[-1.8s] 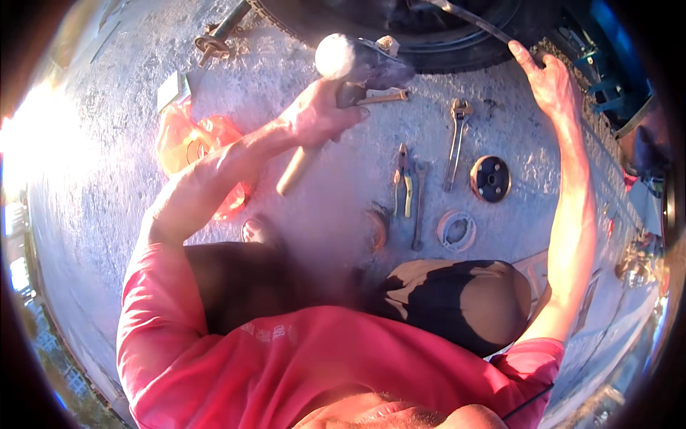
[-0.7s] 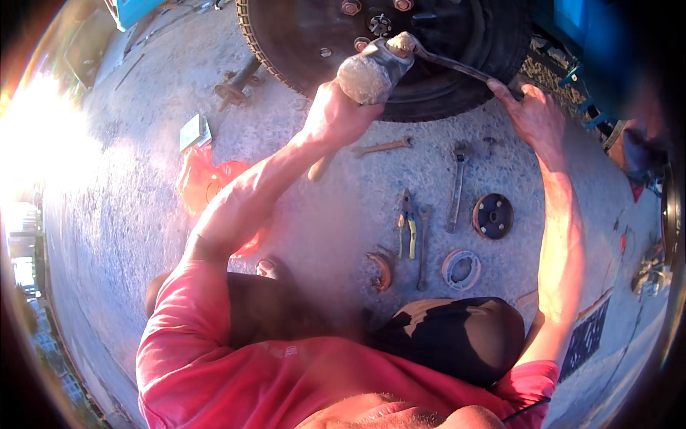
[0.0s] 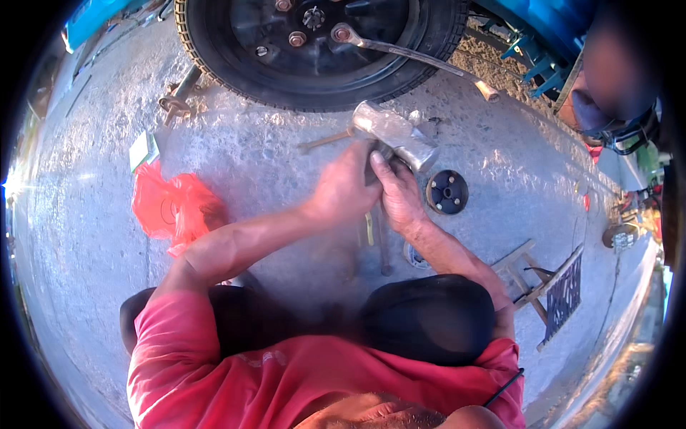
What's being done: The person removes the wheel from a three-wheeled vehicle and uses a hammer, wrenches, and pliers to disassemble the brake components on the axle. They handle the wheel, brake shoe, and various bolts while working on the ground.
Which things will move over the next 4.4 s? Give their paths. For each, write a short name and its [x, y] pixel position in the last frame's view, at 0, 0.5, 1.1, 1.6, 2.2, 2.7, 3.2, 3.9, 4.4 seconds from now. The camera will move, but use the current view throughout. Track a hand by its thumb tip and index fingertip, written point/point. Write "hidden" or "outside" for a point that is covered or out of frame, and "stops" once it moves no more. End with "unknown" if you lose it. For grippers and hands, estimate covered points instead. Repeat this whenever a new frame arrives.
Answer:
sledge hammer with wooden handle: [382, 152] [457, 176] [604, 85] [494, 124] [451, 132] [522, 138] [452, 168] [347, 204] [337, 196]
long offset ring wrench: [420, 58] [420, 58] [420, 58] [420, 58] [420, 58] [420, 58] [420, 58] [420, 58] [396, 80]
left hand: [382, 174]/[373, 138] [204, 42]/[184, 53] [217, 26]/[210, 23] [214, 1]/outside outside [204, 8]/[190, 1] outside [209, 2]/outside [205, 1]/outside
right hand: [376, 157]/[369, 148] [450, 175]/[445, 176] [593, 75]/[583, 78] [501, 120]/[497, 125] [457, 130]/[456, 137] [527, 126]/[520, 126] [461, 148]/[457, 155] [348, 200]/[349, 211] [411, 110]/[423, 110]

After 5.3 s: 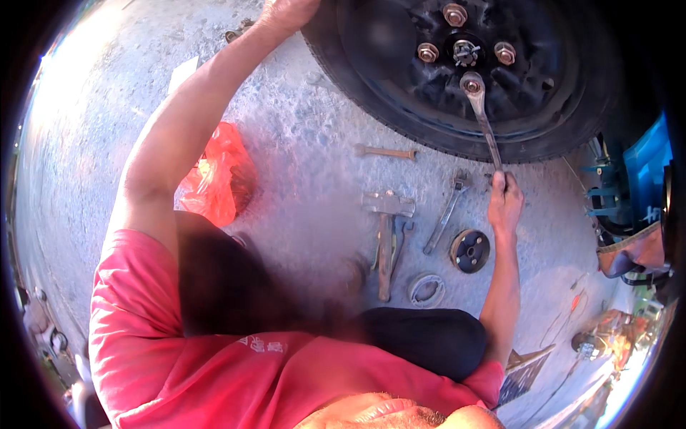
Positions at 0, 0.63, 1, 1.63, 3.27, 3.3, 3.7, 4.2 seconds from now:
sledge hammer with wooden handle: [386, 228] [386, 228] [386, 228] [386, 228] [386, 228] [386, 228] [386, 228] [406, 226]
long offset ring wrench: [489, 135] [485, 135] [477, 147] [553, 119] [546, 136] stops
black wheel with tire: [464, 51] [456, 48] [456, 47] [465, 53] [464, 53] [458, 52] [458, 49] [444, 47]
right hand: [497, 172]/[495, 181] [491, 168]/[491, 179] [495, 188]/[496, 199] [579, 168]/[584, 188] [513, 224]/[510, 222] [489, 228]/[488, 225] [376, 242]/[401, 233] [397, 226]/[408, 215]

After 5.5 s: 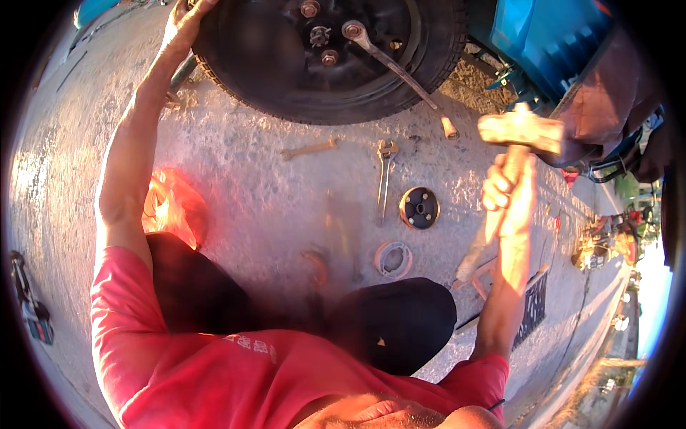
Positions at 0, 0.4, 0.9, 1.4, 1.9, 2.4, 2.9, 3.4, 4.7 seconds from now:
sledge hammer with wooden handle: [510, 172] [493, 164] [528, 179] [434, 171] [415, 199] [356, 223] [335, 171] stops
long offset ring wrench: [405, 77] [405, 77] [405, 77] [405, 77] [405, 77] [405, 77] [382, 77] [384, 76] [383, 12]
right hand: [534, 156]/[500, 156] [532, 155]/[500, 141] [541, 156]/[529, 147] [430, 150]/[434, 162] [421, 186]/[420, 193] [353, 221]/[353, 231] [410, 121]/[418, 126] [409, 111]/[413, 117] [455, 24]/[487, 36]

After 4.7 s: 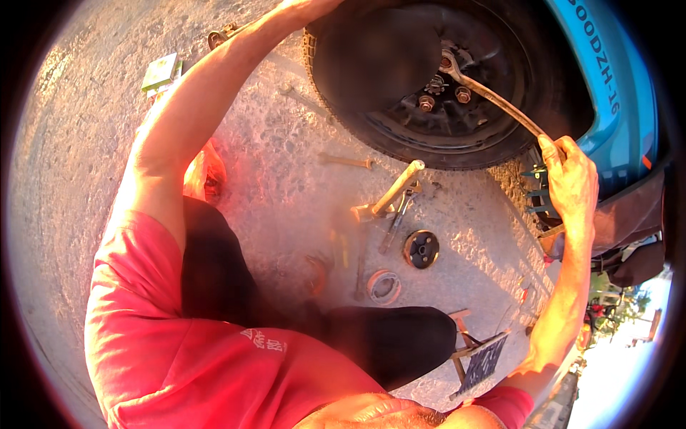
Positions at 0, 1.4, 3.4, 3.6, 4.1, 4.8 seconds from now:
long offset ring wrench: [509, 108] [494, 119] [482, 110] [484, 114] [489, 112] [480, 132]
right hand: [543, 138]/[555, 152] [518, 157]/[530, 180] [474, 91]/[476, 94] [474, 94]/[477, 97] [473, 94]/[480, 100] [442, 137]/[450, 126]

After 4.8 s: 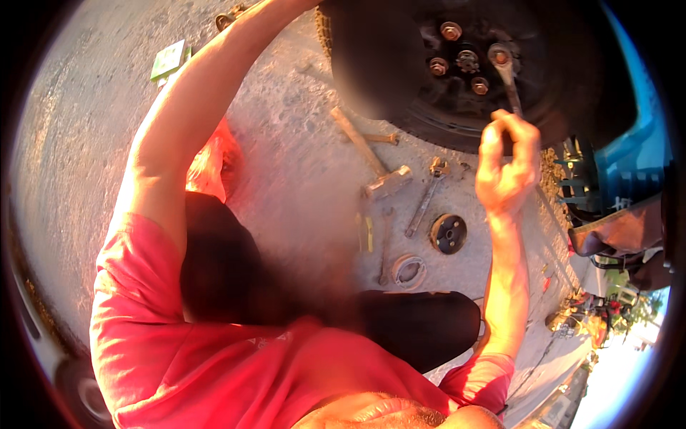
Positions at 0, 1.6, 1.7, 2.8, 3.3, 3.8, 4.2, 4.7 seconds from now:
sledge hammer with wooden handle: [372, 162] [453, 244] [464, 251] [597, 301] [539, 239] [608, 303] [531, 228] [569, 256]
black wheel with tire: [466, 61] [443, 46] [442, 45] [440, 45] [452, 51] [436, 39] [446, 43] [440, 45]
right hand: [477, 123]/[486, 111] [435, 237]/[432, 243] [461, 239]/[452, 244] [612, 283]/[605, 267] [541, 213]/[531, 214] [626, 278]/[621, 263] [533, 205]/[523, 204] [578, 230]/[569, 229]

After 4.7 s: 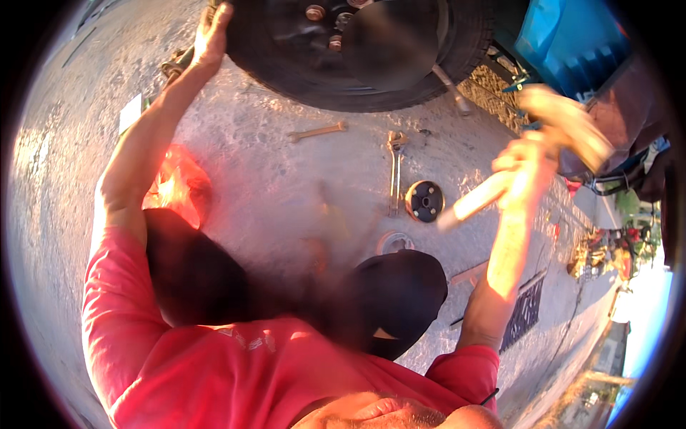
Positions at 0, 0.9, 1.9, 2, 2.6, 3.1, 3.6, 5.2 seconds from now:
sledge hammer with wooden handle: [531, 159] [490, 148] [542, 149] [481, 148] [386, 206] [363, 211] stops
long offset ring wrench: [418, 51] [418, 51] [418, 51] [418, 51] [418, 51] [418, 51] [369, 39] [370, 99]
left hand: [220, 7]/[221, 3] [231, 6]/[227, 2] [217, 21]/[219, 15] [223, 7]/[224, 1] outside [232, 1]/outside outside [243, 23]/[244, 22]
right hand: [536, 134]/[528, 138] [496, 124]/[488, 132] [537, 133]/[523, 135] [475, 134]/[469, 144] [378, 213]/[387, 211] [398, 173]/[412, 166] [419, 108]/[424, 113] [441, 153]/[439, 172]

